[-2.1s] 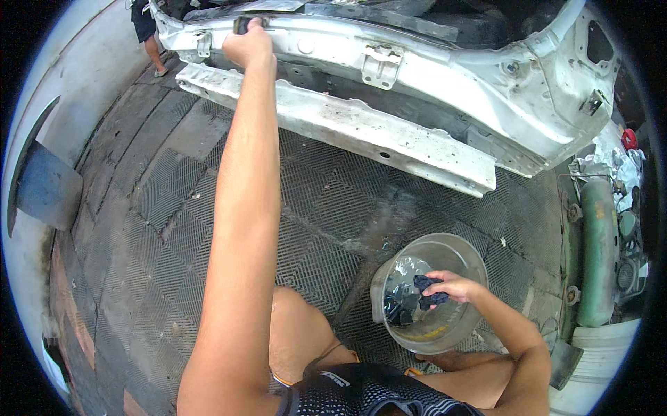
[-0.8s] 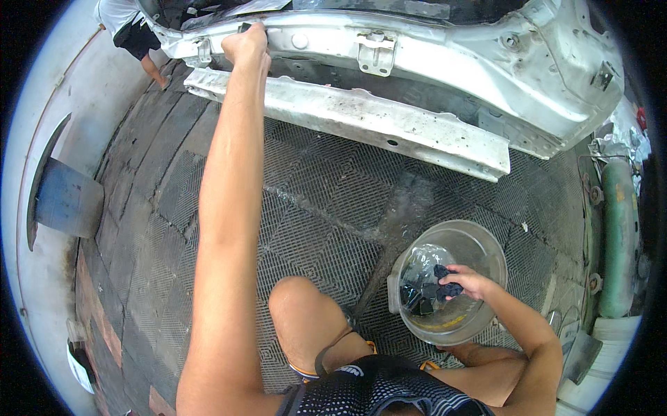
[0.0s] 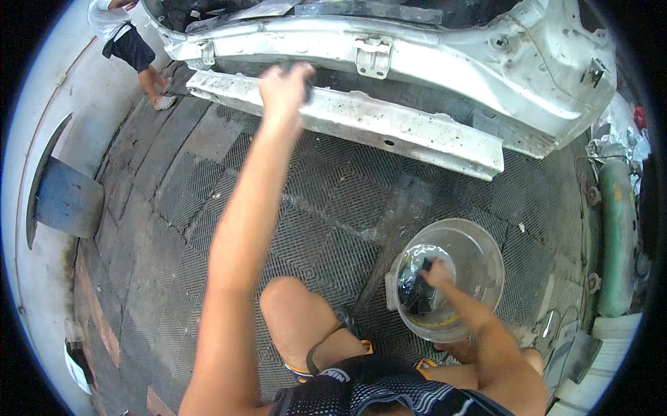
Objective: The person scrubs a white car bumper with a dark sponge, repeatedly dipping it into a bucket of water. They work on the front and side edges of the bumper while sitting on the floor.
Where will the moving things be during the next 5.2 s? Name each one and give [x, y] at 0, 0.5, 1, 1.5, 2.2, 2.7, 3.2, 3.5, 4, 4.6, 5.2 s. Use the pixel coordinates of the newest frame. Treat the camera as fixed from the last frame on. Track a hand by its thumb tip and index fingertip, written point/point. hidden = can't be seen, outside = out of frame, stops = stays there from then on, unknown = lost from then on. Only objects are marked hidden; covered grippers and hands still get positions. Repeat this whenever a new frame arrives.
black sanding sponge block: [298, 79] [329, 150] [299, 144] [341, 163] [278, 104] [291, 82] [303, 63] [311, 52] hidden hidden hidden
dark blue cloth: [426, 267] [464, 263] [401, 204] [329, 144] [482, 68] [486, 63] [489, 60] [496, 65] [495, 63] [488, 62] [481, 63]
left hand: [311, 66]/[305, 69] [325, 144]/[326, 142] [294, 141]/[295, 137] [338, 148]/[341, 147] [254, 103]/[267, 91] [279, 39]/[279, 37] [285, 49]/[282, 53] [296, 49]/[298, 54] [251, 51]/[267, 42] [274, 58]/[284, 48] [274, 54]/[298, 39]
right hand: [422, 274]/[433, 261] [454, 262]/[445, 252] [279, 43]/[276, 36] [320, 150]/[329, 141] [489, 81]/[466, 59] [491, 81]/[472, 58] [493, 77]/[475, 57] [499, 78]/[480, 58] [497, 79]/[479, 58] [491, 83]/[475, 59] [483, 81]/[469, 58]

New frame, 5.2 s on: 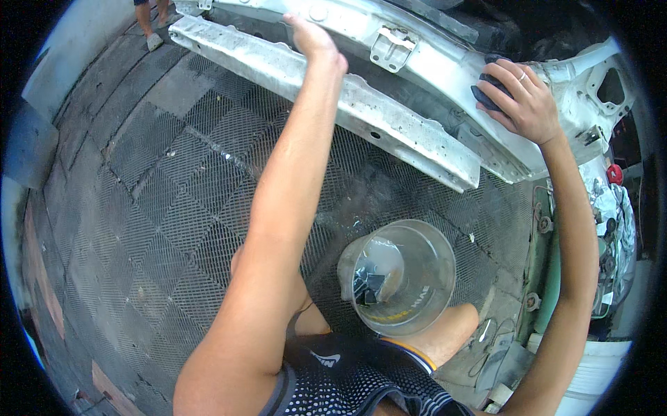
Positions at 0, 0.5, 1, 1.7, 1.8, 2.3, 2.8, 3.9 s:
black sanding sponge block: hidden hidden [327, 35] [329, 56] [327, 56] [312, 41] [298, 30] hidden
left hand: [283, 14]/[311, 6] [311, 21]/[341, 12] [324, 26]/[336, 23] [319, 50]/[322, 41] [311, 49]/[318, 40] [275, 22]/[296, 20] [283, 28]/[297, 30] [301, 14]/[318, 5]

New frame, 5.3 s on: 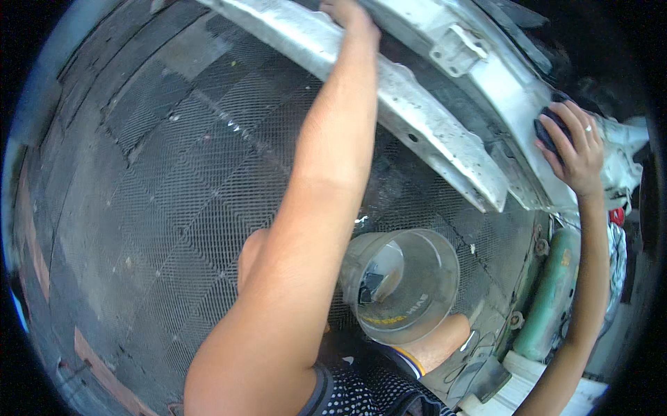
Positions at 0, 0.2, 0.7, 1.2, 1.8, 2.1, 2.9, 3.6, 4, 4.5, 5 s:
black sanding sponge block: hidden hidden [378, 14] hidden hidden hidden [474, 88] hidden hidden [391, 121] [355, 163]
dark blue cloth: [553, 127] [553, 132] [554, 133] [551, 128] [553, 130] [549, 123] [555, 131] [551, 129] [541, 122] [416, 276] [371, 241]
left hand: outside outside outside outside [404, 38]/[422, 31] [404, 48]/[427, 35] [471, 92]/[480, 81] [440, 71]/[464, 60] [467, 78]/[474, 74] [384, 118]/[392, 108] [351, 158]/[359, 154]
right hand: [545, 140]/[548, 117] [542, 143]/[547, 120] [541, 141]/[547, 118] [540, 140]/[546, 117] [541, 139]/[545, 116] [540, 134]/[544, 112] [542, 141]/[551, 120] [544, 129]/[545, 107] [538, 132]/[546, 115] [412, 268]/[409, 262] [366, 249]/[375, 241]

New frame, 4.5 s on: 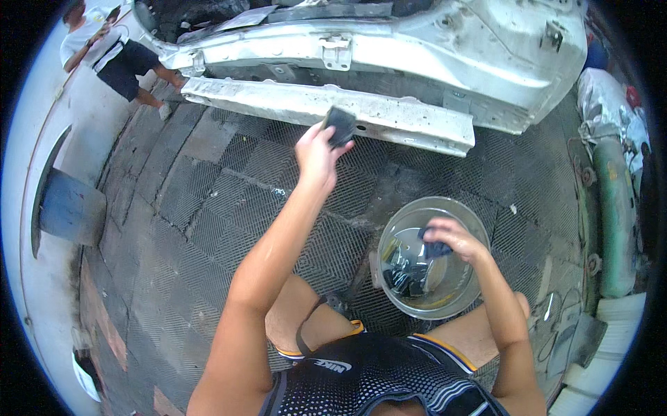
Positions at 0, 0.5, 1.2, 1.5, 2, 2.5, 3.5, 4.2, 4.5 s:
black sanding sponge block: [339, 126] [329, 169] [318, 163] [322, 159] [308, 152] [250, 161] [349, 153] [440, 229] [436, 216]
dark blue cloth: [436, 243] [410, 240] [398, 263] [398, 270] [395, 248] [409, 246] [426, 242] [446, 255] [461, 225]
left hand: [330, 127]/[335, 117] [323, 166]/[330, 161] [313, 161]/[319, 156] [315, 157]/[321, 153] [299, 152]/[304, 147] [245, 164]/[248, 157] [348, 150]/[345, 145] [439, 227]/[440, 219] [447, 223]/[452, 224]
right hand: [426, 237]/[425, 234] [408, 249]/[415, 239] [399, 250]/[392, 253] [394, 249]/[391, 251] [386, 252]/[383, 235] [275, 114]/[274, 109] [418, 246]/[427, 241] [440, 251]/[436, 249] [456, 223]/[457, 221]

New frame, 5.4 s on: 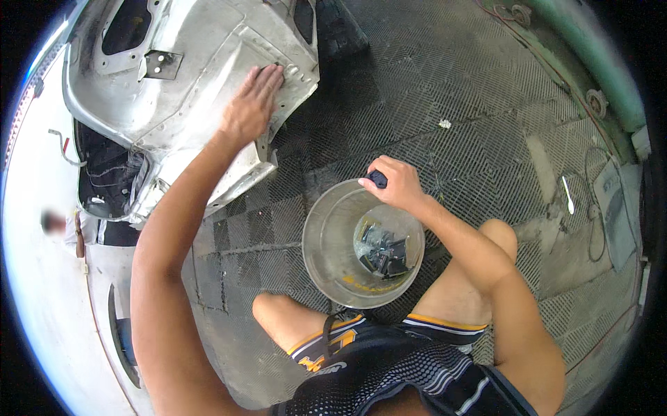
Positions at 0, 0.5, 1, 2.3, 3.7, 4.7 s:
black sanding sponge block: [269, 73] [218, 83] [250, 60] [219, 96] [351, 227] [335, 222]
dark blue cloth: [377, 179] [379, 177] [379, 180] [371, 177] [383, 229] [401, 235]
left hand: [267, 93]/[272, 66] [237, 105]/[226, 73] [269, 91]/[259, 57] [225, 125]/[219, 99] [348, 225]/[344, 220] [329, 218]/[325, 215]
right hand: [363, 182]/[375, 173] [363, 180]/[374, 170] [365, 186]/[374, 173] [360, 184]/[366, 171] [380, 233]/[371, 221] [390, 230]/[392, 228]

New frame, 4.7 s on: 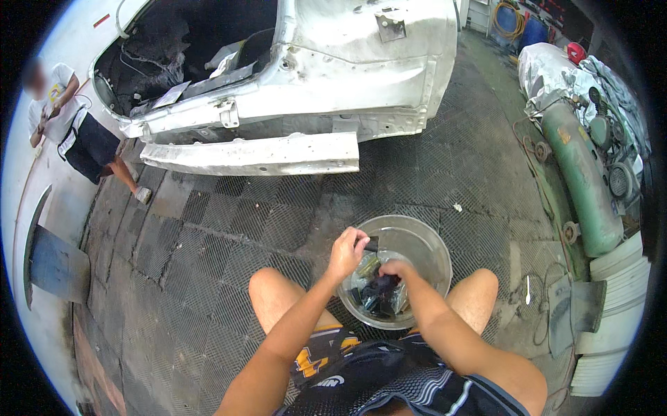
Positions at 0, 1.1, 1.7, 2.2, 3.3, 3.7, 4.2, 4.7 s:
black sanding sponge block: [369, 243] [381, 250] [326, 166] [295, 113] [273, 88] [285, 91] [290, 174] [324, 235]
dark blue cloth: [387, 282] [404, 252] [421, 92] [407, 6] [413, 15] [413, 11] [402, 198] [401, 259]
left hand: [367, 237]/[362, 233] [384, 248]/[384, 246] [332, 173]/[327, 166] [303, 123]/[290, 114] [272, 74]/[267, 85] [289, 80]/[279, 89] [301, 165]/[295, 173] [322, 249]/[317, 241]
right hand: [379, 274]/[379, 273] [392, 249]/[398, 243] [415, 105]/[404, 77] [395, 9]/outside [395, 10]/outside [403, 12]/outside [403, 202]/[394, 188] [401, 270]/[397, 261]

